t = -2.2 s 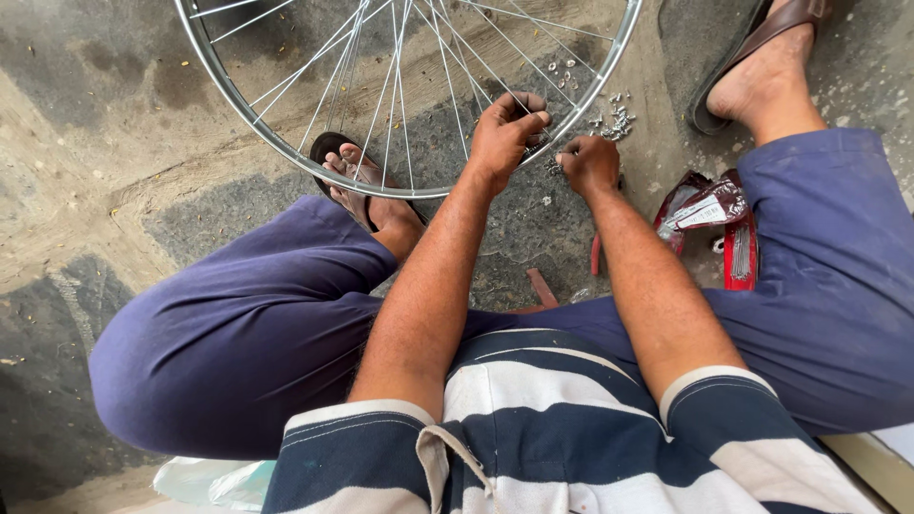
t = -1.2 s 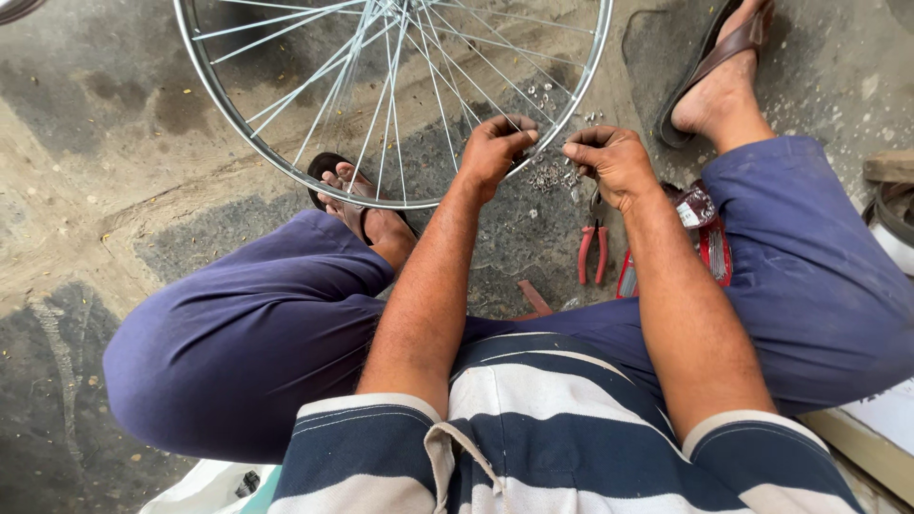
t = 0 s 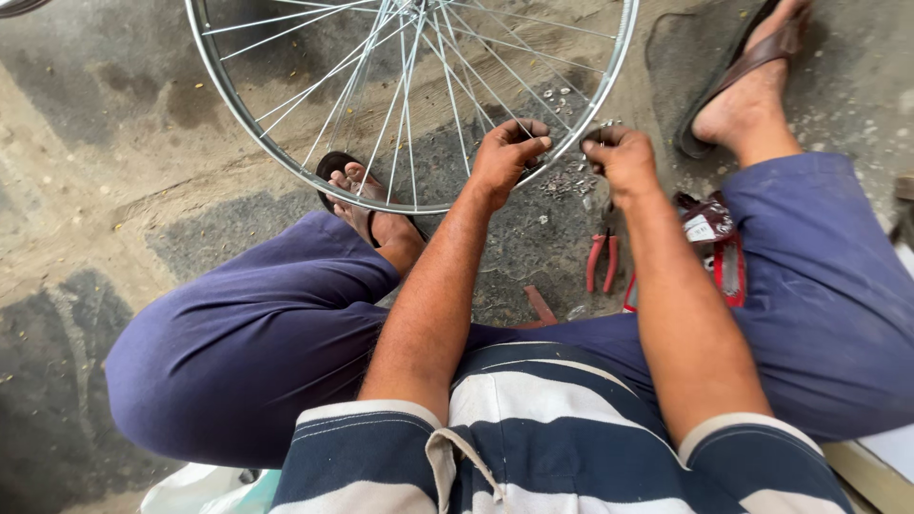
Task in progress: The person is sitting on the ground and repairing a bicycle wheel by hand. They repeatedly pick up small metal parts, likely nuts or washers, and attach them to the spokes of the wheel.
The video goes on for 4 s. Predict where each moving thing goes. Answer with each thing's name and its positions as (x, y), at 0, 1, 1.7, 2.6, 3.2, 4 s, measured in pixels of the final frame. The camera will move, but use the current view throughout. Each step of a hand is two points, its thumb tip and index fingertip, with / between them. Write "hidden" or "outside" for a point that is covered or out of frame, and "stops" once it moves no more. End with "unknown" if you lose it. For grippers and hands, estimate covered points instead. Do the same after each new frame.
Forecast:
silver spoked bicycle wheel: (414, 29) (417, 29) (414, 48) (409, 34) (420, 46) (420, 57)
left hand: (548, 142)/(546, 133) (547, 140)/(550, 132) (538, 139)/(516, 129) stops
right hand: (583, 146)/(583, 142) (557, 144)/(558, 136) (551, 166)/(571, 160) (551, 155)/(558, 148) (597, 157)/(597, 156) (565, 172)/(565, 178)

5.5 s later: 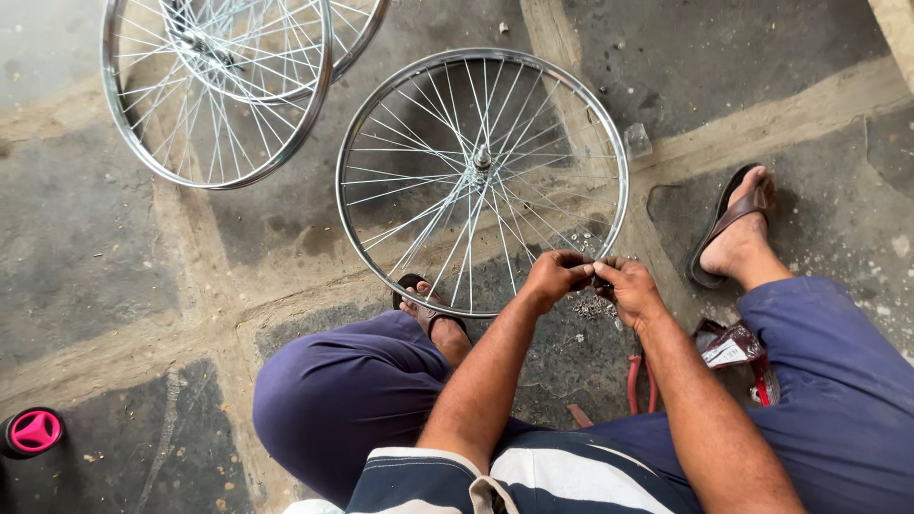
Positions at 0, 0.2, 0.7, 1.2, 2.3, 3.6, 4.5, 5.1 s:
silver spoked bicycle wheel: (483, 174) (484, 176) (482, 170) (474, 171) (470, 181) (470, 157) stops
left hand: (592, 267)/(593, 262) (581, 266)/(581, 259) (583, 272)/(586, 264) (539, 255)/(526, 250) (556, 257)/(547, 254) (565, 260)/(549, 243) stops
right hand: (600, 266)/(598, 269) (602, 268)/(598, 263) (589, 274)/(591, 269) (569, 295)/(567, 286) (565, 280)/(580, 279) (575, 283)/(572, 274) (569, 279)/(567, 276) (567, 277)/(565, 275)

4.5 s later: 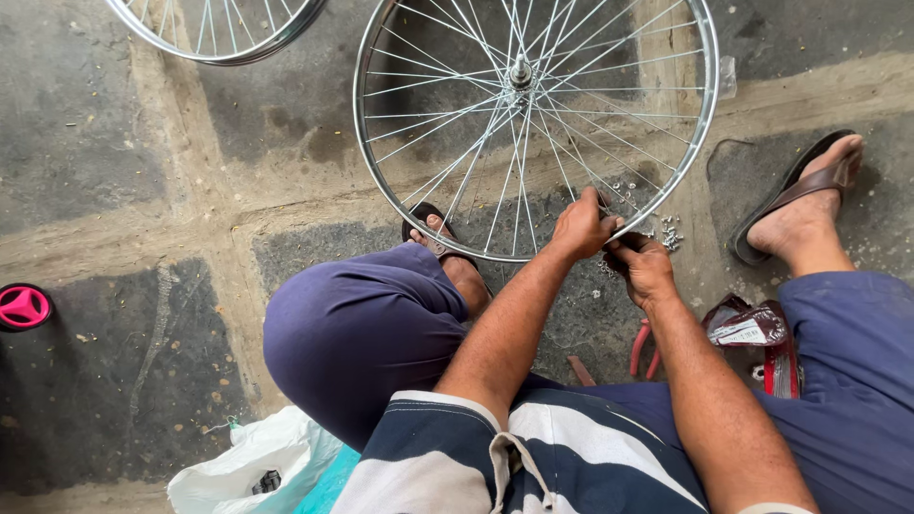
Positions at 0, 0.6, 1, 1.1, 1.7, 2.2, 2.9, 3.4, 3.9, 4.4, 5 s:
silver spoked bicycle wheel: (528, 86) (523, 85) (522, 78) (528, 85) (524, 96) (525, 94) (529, 88) (515, 89) (512, 87) (507, 116) (501, 146)
thin metal spoke: hidden hidden hidden hidden hidden (500, 192) (522, 163) (541, 155) (556, 146) (542, 170) (551, 167)
left hand: (618, 222)/(599, 202) (615, 218)/(593, 201) (578, 176)/(567, 172) (520, 151)/(518, 150) (493, 156)/(482, 140) (494, 144)/(495, 148) (518, 173)/(532, 182) (562, 172)/(566, 172) (607, 158)/(589, 150) (584, 214)/(573, 210) (596, 204)/(586, 203)
right hand: (613, 243)/(611, 239) (611, 240)/(609, 238) (617, 233)/(614, 227) (631, 223)/(630, 216) (639, 219)/(638, 212) (638, 218)/(637, 213) (645, 218)/(643, 209) (631, 216)/(631, 208) (628, 222)/(628, 215) (620, 219)/(621, 225) (641, 229)/(639, 230)

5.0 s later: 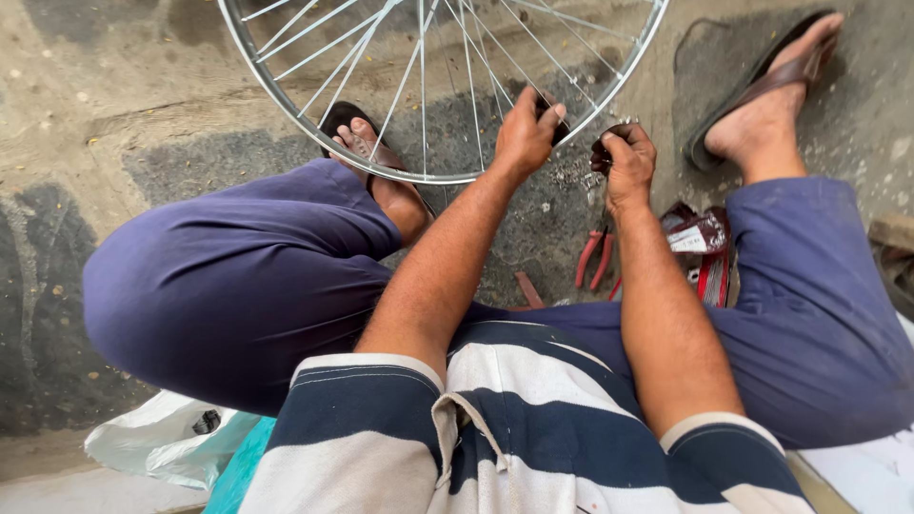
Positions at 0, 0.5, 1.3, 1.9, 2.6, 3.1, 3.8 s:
silver spoked bicycle wheel: (443, 26) (440, 35) (442, 40) outside outside outside (434, 4)
left hand: (560, 108)/(548, 105) (566, 108)/(558, 101) (563, 113)/(555, 104) (577, 122)/(580, 115) (567, 123)/(572, 112) (564, 123)/(573, 116) (566, 111)/(551, 106)
right hand: (609, 137)/(607, 138) (564, 169)/(567, 164) (555, 178)/(553, 177) (592, 123)/(593, 120) (577, 127)/(582, 118) (577, 128)/(581, 122) (574, 141)/(593, 131)

